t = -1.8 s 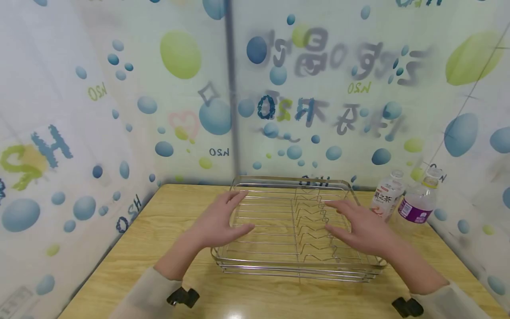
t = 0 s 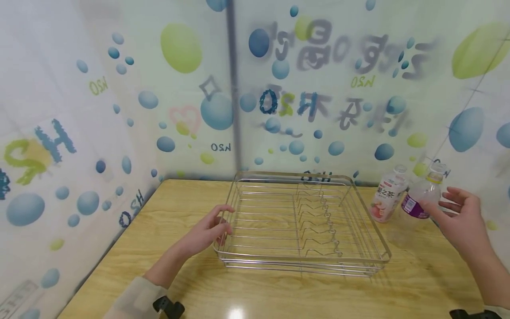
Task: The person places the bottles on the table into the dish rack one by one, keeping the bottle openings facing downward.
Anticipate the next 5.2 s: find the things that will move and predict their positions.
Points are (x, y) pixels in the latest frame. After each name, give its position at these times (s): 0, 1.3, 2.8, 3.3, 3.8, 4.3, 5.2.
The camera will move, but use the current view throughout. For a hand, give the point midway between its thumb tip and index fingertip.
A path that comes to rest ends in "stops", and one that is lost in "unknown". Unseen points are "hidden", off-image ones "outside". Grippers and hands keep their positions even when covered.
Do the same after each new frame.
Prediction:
clear bottle with purple label: (414, 211) (416, 207) (363, 183) (329, 187) (321, 191) (313, 195) (304, 201)
left hand: (227, 218) (227, 216) (227, 216) (227, 216) (228, 210) (256, 190) (272, 193)
right hand: (434, 194) (418, 200) (358, 172) (320, 181) (310, 187) (302, 194) (302, 201)

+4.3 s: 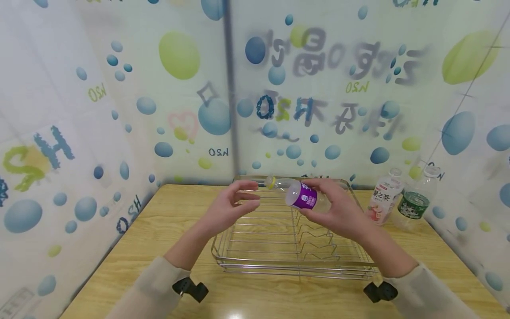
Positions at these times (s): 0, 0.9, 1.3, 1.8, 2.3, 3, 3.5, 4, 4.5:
clear bottle with purple label: (310, 198) (301, 204) (293, 201) (290, 200) (290, 206) (289, 199) (288, 197) stops
left hand: (254, 194) (269, 196) (258, 195) (255, 198) (270, 204) (276, 207) (276, 204) (281, 203) (282, 203)
right hand: (299, 198) (299, 204) (313, 203) (319, 199) (313, 200) (306, 179) (307, 175) (291, 189) (287, 189)

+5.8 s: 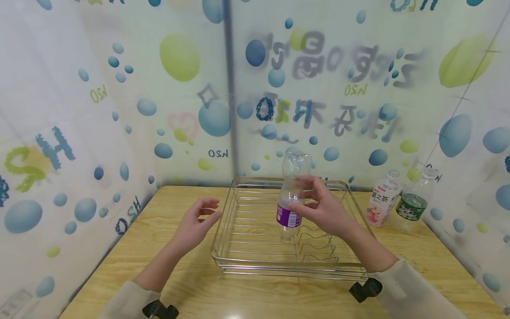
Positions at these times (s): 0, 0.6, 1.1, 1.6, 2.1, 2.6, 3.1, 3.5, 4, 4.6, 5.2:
clear bottle with purple label: (292, 198) (292, 198) (289, 196) (283, 176) (267, 163) (255, 166) (252, 176) (246, 183) (245, 185) stops
left hand: (217, 208) (216, 221) (221, 223) stops
right hand: (289, 192) (288, 192) (286, 191) (281, 168) (264, 154) (252, 158) (248, 168) (243, 175) (242, 178) (241, 184) (242, 185)

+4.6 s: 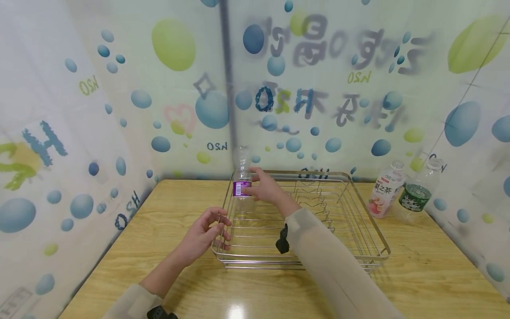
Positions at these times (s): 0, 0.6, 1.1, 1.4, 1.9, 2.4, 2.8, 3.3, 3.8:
right hand: (241, 179) (241, 179) (243, 179) (242, 179) (242, 179) (246, 166) (253, 154) (301, 163) (350, 175)

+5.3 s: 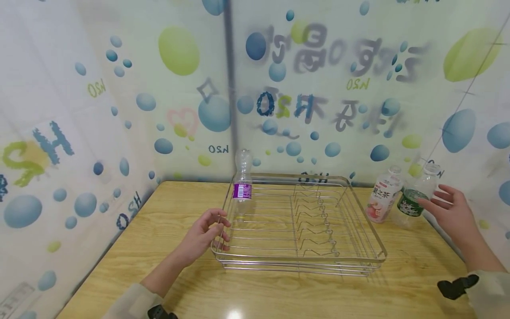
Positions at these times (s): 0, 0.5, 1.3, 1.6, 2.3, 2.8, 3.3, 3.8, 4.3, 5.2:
clear bottle with green label: (414, 201) (413, 201) (420, 204) (413, 201) (376, 191) (344, 193) (327, 197) (314, 206) (304, 215) (293, 206)
left hand: (222, 220) (222, 220) (222, 221) (222, 221) (222, 221) (222, 220) (218, 213) (244, 204) (276, 211) (261, 208)
right hand: (428, 191) (422, 190) (423, 188) (414, 185) (371, 177) (334, 181) (313, 193) (300, 206) (290, 216) (308, 204)

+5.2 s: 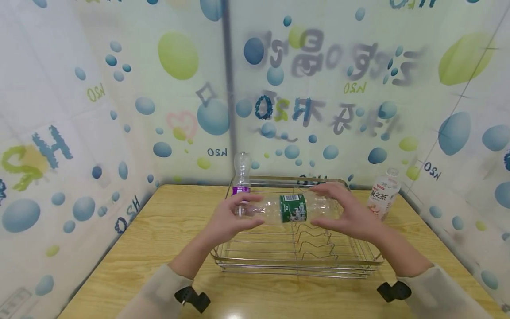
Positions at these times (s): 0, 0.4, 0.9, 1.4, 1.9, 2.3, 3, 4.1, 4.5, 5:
clear bottle with green label: (291, 208) (289, 207) (287, 206) (287, 202) (281, 196) (282, 194) (282, 195) (287, 194) (287, 190) (281, 174)
left hand: (259, 211) (257, 210) (267, 211) (273, 210) (269, 202) (269, 200) (270, 200) (218, 217) (221, 219) (222, 219)
right hand: (306, 206) (311, 200) (309, 192) (301, 177) (300, 173) (291, 182) (284, 187) (288, 187) (289, 181) (283, 165)

